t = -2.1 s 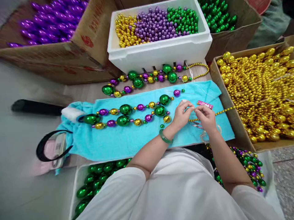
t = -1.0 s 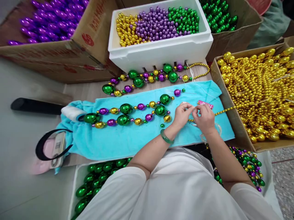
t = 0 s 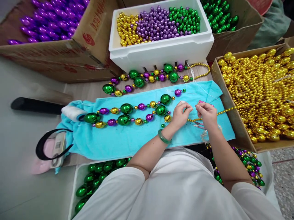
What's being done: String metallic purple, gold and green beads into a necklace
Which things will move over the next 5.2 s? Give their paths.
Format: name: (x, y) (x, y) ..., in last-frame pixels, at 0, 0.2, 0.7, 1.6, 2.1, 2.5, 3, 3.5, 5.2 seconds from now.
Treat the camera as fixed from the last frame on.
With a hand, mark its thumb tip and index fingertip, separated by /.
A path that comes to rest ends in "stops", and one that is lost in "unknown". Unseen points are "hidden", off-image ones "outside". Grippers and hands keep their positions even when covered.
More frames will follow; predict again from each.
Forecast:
large purple, gold and green bead strand: (124, 116) (124, 116) (124, 116) (124, 116) (124, 116) (124, 116) (124, 116) (124, 116) (118, 119)
small gold bead strand: (220, 113) (205, 119) (201, 114) (218, 114) (208, 119) (205, 121) (194, 120) (191, 123) (194, 111)
left hand: (191, 108)/(191, 111) (191, 107)/(190, 110) (171, 109)/(169, 110) (231, 105)/(231, 111) (222, 114)/(222, 116) (231, 107)/(234, 109) (206, 111)/(202, 117) (209, 113)/(206, 118) (140, 126)/(140, 125)
right hand: (196, 105)/(197, 107) (206, 102)/(205, 104) (232, 109)/(228, 108) (223, 111)/(221, 103) (232, 111)/(231, 113) outside (264, 83)/(265, 84) outside unknown

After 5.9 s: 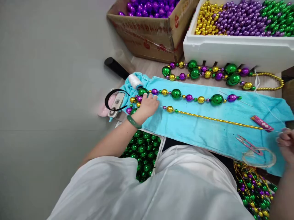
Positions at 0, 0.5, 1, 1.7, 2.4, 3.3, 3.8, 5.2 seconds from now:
large purple, gold and green bead strand: (158, 99) (161, 98) (164, 96) (164, 96) (163, 98) (161, 99) (161, 99) (163, 97)
small gold bead strand: (220, 120) (212, 116) (208, 116) (202, 116) (216, 124) stops
left hand: (156, 104)/(157, 105) (176, 111)/(174, 108) (188, 110)/(188, 106) (250, 129)/(248, 133) (181, 112)/(184, 109) (183, 115)/(185, 112) (186, 114)/(187, 113) (197, 118)/(198, 115)

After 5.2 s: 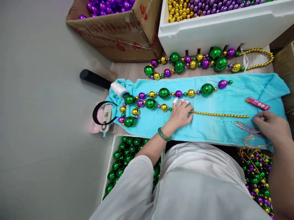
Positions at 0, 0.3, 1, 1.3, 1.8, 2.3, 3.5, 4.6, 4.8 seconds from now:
small gold bead strand: (214, 114) (212, 114) (210, 114) (209, 113) (210, 113) (211, 113) (207, 112) stops
left hand: (192, 114)/(193, 110) (194, 113)/(195, 112) (198, 113)/(199, 112) (204, 114)/(204, 111) (208, 115)/(209, 111) (211, 115)/(212, 112) (225, 116)/(224, 112) (235, 116)/(235, 112) (240, 117)/(239, 113)

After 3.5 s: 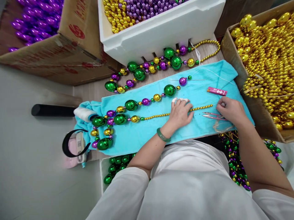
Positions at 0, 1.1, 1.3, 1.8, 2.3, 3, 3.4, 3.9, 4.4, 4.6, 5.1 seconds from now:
small gold bead strand: (178, 112) (176, 113) (178, 112) (176, 112) (156, 116) (167, 118) (157, 116) stops
pink thread snips with loop: (213, 116) (213, 116) (213, 116) (213, 116) (213, 116) (213, 116) (211, 115) (226, 103) (206, 110) (204, 110) (215, 95)
left hand: (192, 112)/(192, 108) (201, 110)/(201, 106) (205, 110)/(204, 106) (205, 105)/(204, 106) (182, 106)/(180, 108) (161, 115)/(162, 117) (196, 108)/(195, 107) (199, 105)/(198, 104) (199, 104)/(201, 105) (198, 105)/(201, 106) (199, 107)/(201, 109)
right hand: (219, 106)/(220, 107) (219, 106)/(218, 107) (219, 106)/(218, 107) (218, 105)/(215, 102) (215, 101)/(216, 104) (220, 96)/(219, 97) (214, 117)/(214, 115) (223, 109)/(225, 102) (206, 108)/(201, 111) (203, 108)/(201, 110) (209, 91)/(213, 94)

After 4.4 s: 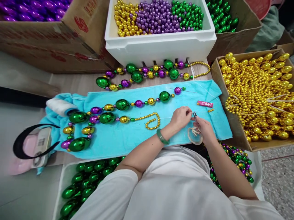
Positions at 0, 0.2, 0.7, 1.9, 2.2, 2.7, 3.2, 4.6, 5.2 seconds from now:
large purple, gold and green bead strand: (108, 114) (108, 114) (108, 114) (102, 117) (106, 114) stops
small gold bead strand: (153, 120) (153, 120) (153, 120) (153, 120) (153, 120) (153, 120) (153, 120) (153, 120) (145, 118)
pink thread snips with loop: (196, 119) (194, 118) (204, 107) (217, 101) (215, 100) (214, 97) (200, 102) (199, 112) hidden
left hand: (190, 113)/(192, 114) (189, 114)/(192, 115) (190, 116)/(191, 118) (185, 105)/(186, 106) (184, 99)/(188, 100) (200, 95)/(201, 96) (197, 93)/(199, 90) (194, 93)/(197, 85) (202, 97)/(207, 90)
right hand: (195, 117)/(191, 120) (193, 117)/(191, 118) (200, 103)/(202, 106) (219, 92)/(223, 92) (210, 97)/(213, 98) (209, 92)/(211, 90) (201, 97)/(196, 101) (199, 109)/(201, 107) (191, 104)/(191, 104)

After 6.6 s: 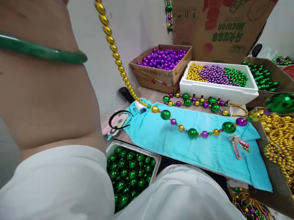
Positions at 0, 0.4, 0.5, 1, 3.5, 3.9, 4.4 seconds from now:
large purple, gold and green bead strand: hidden hidden hidden (205, 130) (196, 122) (187, 123) (191, 127)
small gold bead strand: hidden hidden hidden (177, 84) (177, 117) (182, 132) (178, 134)

